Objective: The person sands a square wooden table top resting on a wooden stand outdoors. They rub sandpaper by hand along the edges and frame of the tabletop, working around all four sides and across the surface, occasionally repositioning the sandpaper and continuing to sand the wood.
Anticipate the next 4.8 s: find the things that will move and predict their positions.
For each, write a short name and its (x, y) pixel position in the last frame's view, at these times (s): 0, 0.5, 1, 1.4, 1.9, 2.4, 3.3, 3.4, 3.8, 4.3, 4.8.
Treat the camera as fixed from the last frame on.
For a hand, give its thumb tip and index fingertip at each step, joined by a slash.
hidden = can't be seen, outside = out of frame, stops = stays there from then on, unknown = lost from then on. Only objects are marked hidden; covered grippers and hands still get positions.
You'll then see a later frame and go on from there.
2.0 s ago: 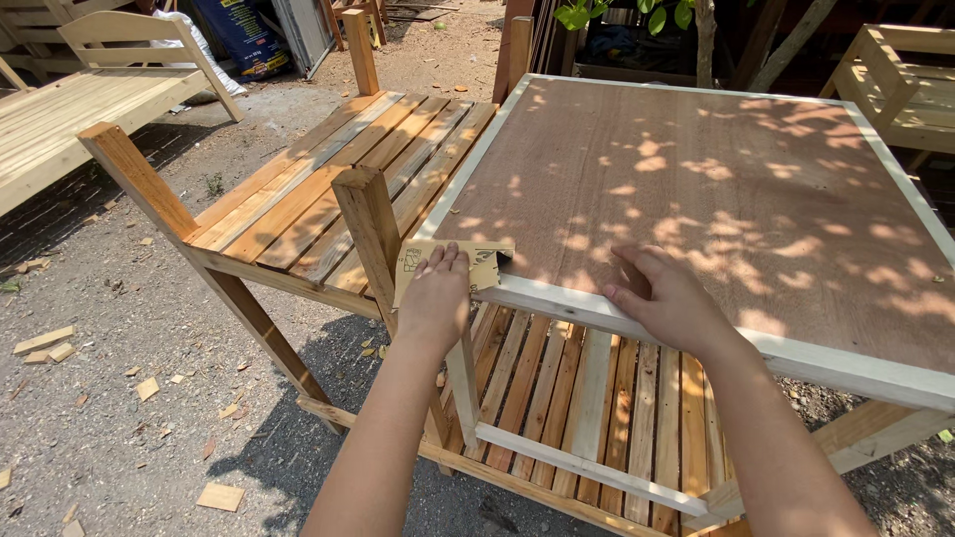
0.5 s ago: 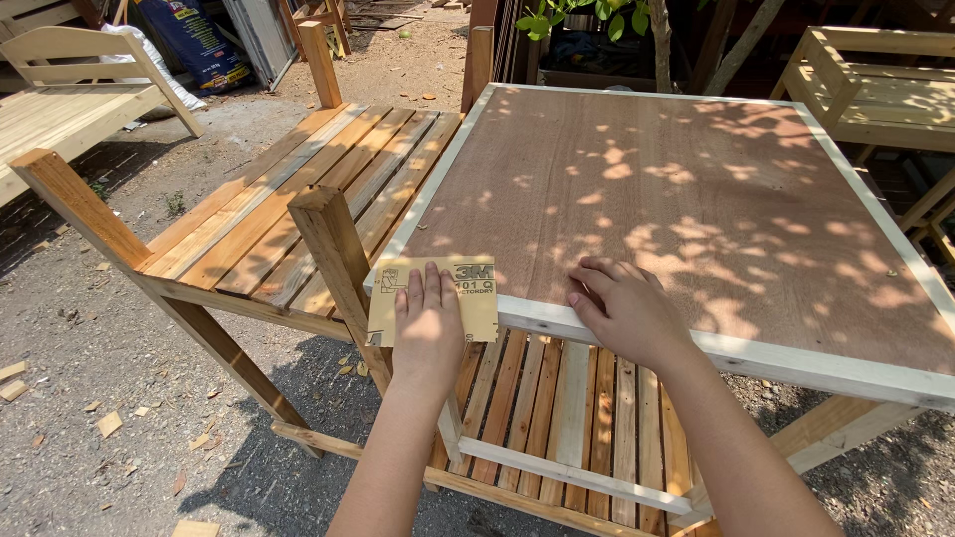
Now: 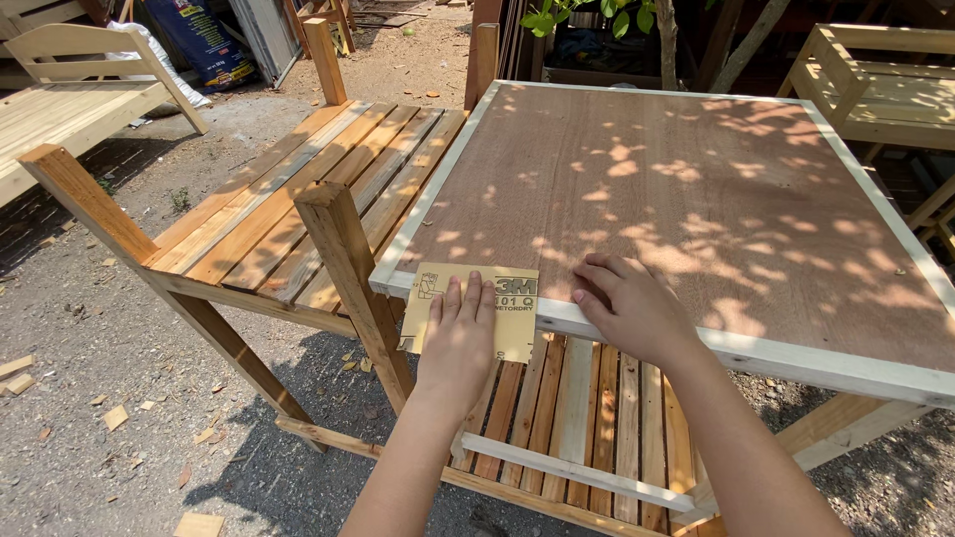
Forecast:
tan sheet of 3M sandpaper: (472, 312) (450, 286) (428, 274) (431, 273) (444, 281) (431, 280) (434, 275) (465, 279) (440, 283) (484, 288) (594, 311)
left hand: (474, 320)/(478, 276) (444, 309)/(481, 271) (404, 287)/(425, 247) (403, 287)/(418, 250) (399, 295)/(418, 252) (406, 293)/(414, 252) (425, 286)/(431, 243) (463, 300)/(468, 257) (433, 291)/(441, 245) (479, 311)/(493, 261) (599, 329)/(611, 282)
right hand: (577, 292)/(577, 269) (579, 294)/(581, 274) (579, 290)/(578, 272) (579, 290)/(580, 268) (579, 291)/(582, 271) (583, 290)/(584, 266) (647, 267)/(646, 255) (646, 275)/(645, 257) (697, 279)/(702, 253) (712, 289)/(730, 262) (705, 287)/(715, 263)

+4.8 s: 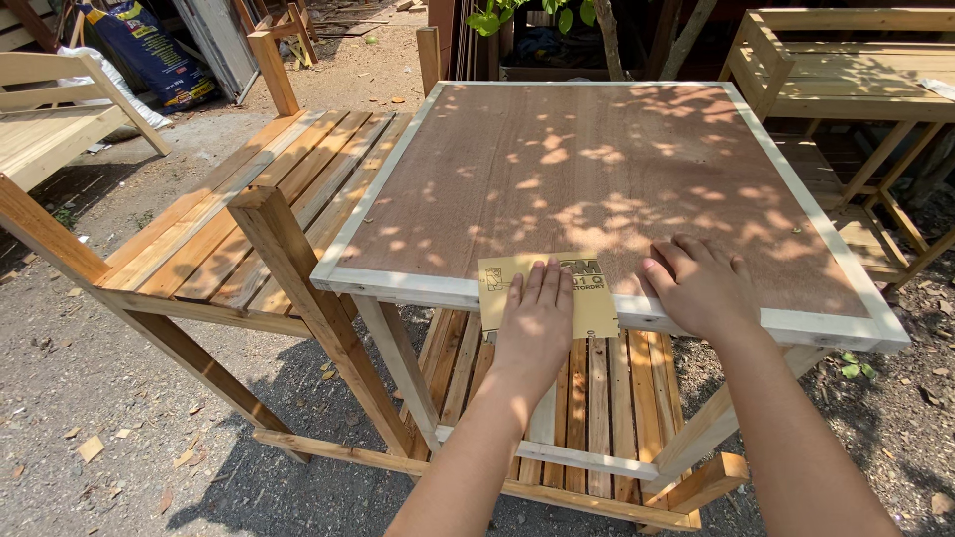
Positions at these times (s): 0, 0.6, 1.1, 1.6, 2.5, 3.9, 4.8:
tan sheet of 3M sandpaper: (546, 295) (568, 301) (531, 296) (436, 287) (593, 302) (563, 297) (446, 278)
left hand: (553, 311)/(560, 266) (586, 319)/(589, 272) (554, 311)/(551, 264) (460, 305)/(451, 252) (642, 322)/(641, 272) (535, 311)/(539, 286) (358, 285)/(353, 255)
right hand: (648, 263)/(658, 241) (638, 264)/(651, 242) (638, 259)/(642, 247) (636, 255)/(639, 246) (672, 248)/(664, 246) (568, 317)/(549, 261) (429, 321)/(392, 299)

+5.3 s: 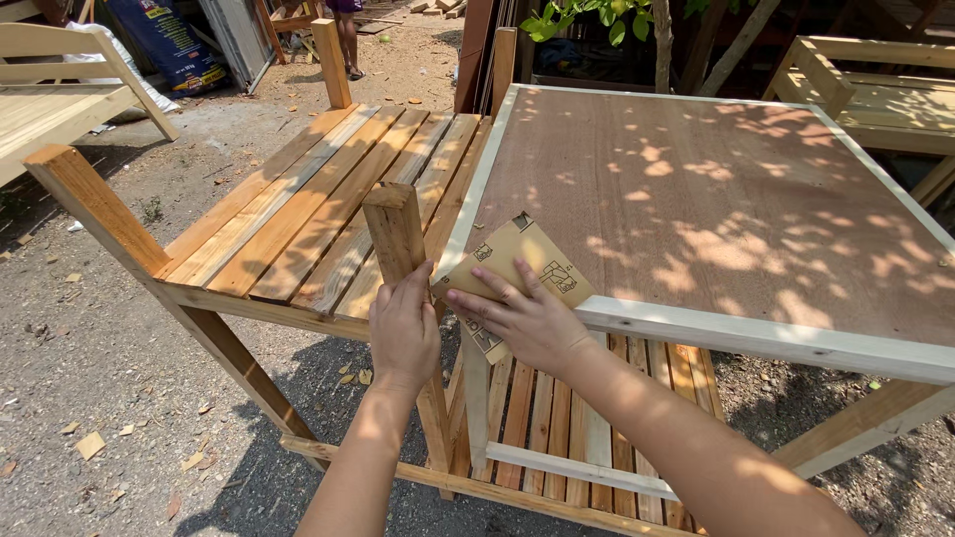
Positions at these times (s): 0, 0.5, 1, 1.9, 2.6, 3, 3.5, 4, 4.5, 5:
tan sheet of 3M sandpaper: (512, 283) (606, 295) (547, 276) (632, 284) (592, 280) (560, 287) (633, 295) (504, 281) (664, 312) (563, 290)
left hand: (425, 303)/(427, 263) (441, 294)/(443, 256) (446, 292)/(437, 246) (451, 299)/(442, 252) (450, 295)/(436, 247) (442, 297)/(429, 249) (450, 301)/(436, 254) (442, 306)/(428, 259) (468, 308)/(452, 258) (486, 310)/(465, 260)
right hand: (497, 334)/(455, 305) (590, 349)/(536, 320) (533, 329)/(482, 304) (609, 339)/(558, 309) (573, 343)/(524, 317) (527, 345)/(486, 307) (605, 328)/(557, 295) (448, 326)/(412, 285) (617, 360)/(578, 326) (523, 336)/(489, 300)

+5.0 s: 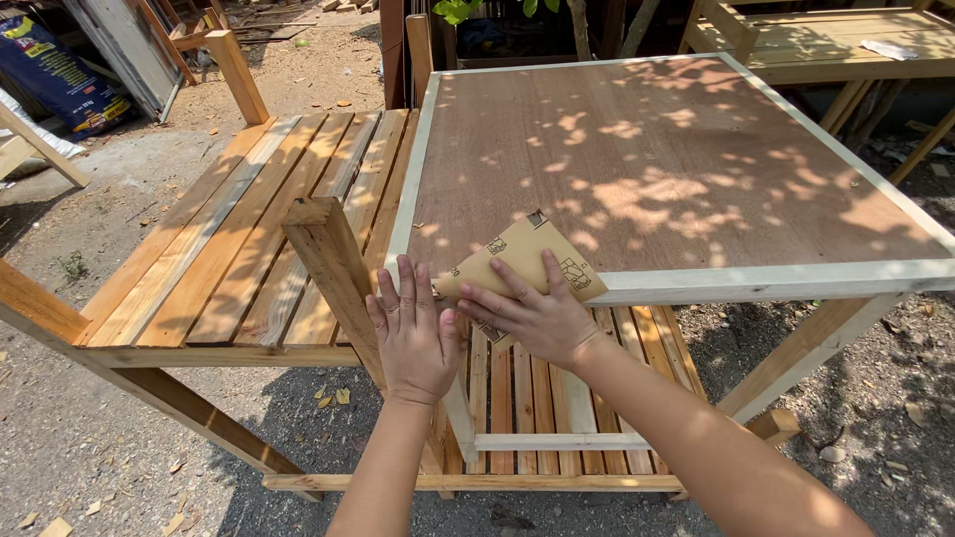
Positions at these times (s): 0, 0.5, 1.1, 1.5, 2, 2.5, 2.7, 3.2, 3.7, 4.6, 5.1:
tan sheet of 3M sandpaper: (521, 274) (607, 283) (655, 279) (710, 264) (675, 266) (660, 216) (615, 229) (633, 254) (711, 245) (609, 250) (640, 250)
left hand: (448, 308)/(417, 262) (506, 296)/(486, 265) (523, 297)/(501, 260) (523, 297)/(507, 257) (527, 303)/(503, 262) (489, 250)/(493, 220) (466, 244)/(466, 218) (509, 270)/(511, 246) (523, 269)/(514, 233) (524, 276)/(515, 234) (566, 299)/(556, 248)
right hand: (491, 327)/(449, 298) (569, 312)/(543, 271) (616, 288)/(615, 239) (672, 271)/(651, 239) (619, 274)/(604, 241) (598, 240)/(584, 191) (560, 255)/(541, 208) (577, 285)/(563, 242) (663, 254)/(673, 209) (564, 267)/(540, 235) (584, 277)/(578, 234)

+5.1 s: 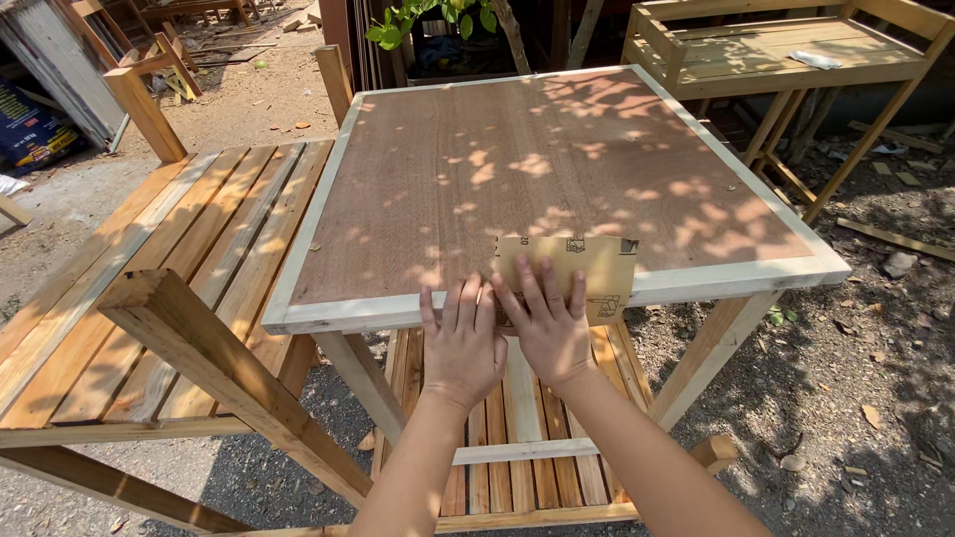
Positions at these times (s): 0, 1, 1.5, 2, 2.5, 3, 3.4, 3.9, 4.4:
tan sheet of 3M sandpaper: (566, 279) (640, 272) (610, 281) (799, 265) (622, 292) (626, 280) (554, 287) (647, 274) (588, 285)
left hand: (495, 333)/(481, 281) (516, 338)/(503, 278) (513, 334)/(499, 279) (514, 332)/(492, 280) (546, 315)/(538, 283) (558, 316)/(532, 282) (501, 325)/(475, 297) (466, 313)/(436, 276) (382, 328)/(331, 303)
right hand: (515, 308)/(501, 266) (606, 299)/(580, 273) (574, 313)/(547, 279) (749, 279)/(751, 245) (574, 352)/(555, 278) (616, 310)/(598, 256) (531, 323)/(530, 262) (622, 311)/(631, 237) (559, 324)/(565, 248)

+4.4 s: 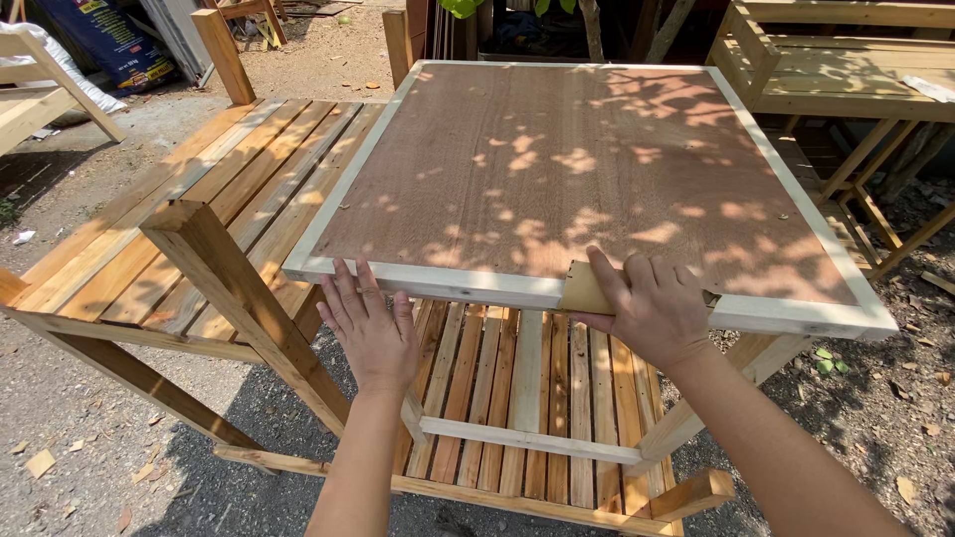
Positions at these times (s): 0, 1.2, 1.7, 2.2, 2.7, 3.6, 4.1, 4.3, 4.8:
tan sheet of 3M sandpaper: (609, 289) (435, 272) (518, 276) (374, 269) (536, 276) (545, 278) (372, 269) (380, 267) (550, 284)
left hand: (400, 293)/(358, 260) (359, 310)/(319, 267) (377, 312)/(331, 271) (369, 311)/(317, 270) (383, 306)/(335, 268) (378, 291)/(330, 252) (370, 304)/(326, 258) (380, 298)/(336, 253) (481, 290)/(448, 246)
right hand: (572, 322)/(593, 247) (408, 309)/(422, 238) (493, 312)/(519, 233) (354, 296)/(365, 227) (507, 317)/(535, 238) (513, 315)/(543, 238) (364, 297)/(370, 226) (383, 297)/(379, 230) (532, 319)/(550, 246)

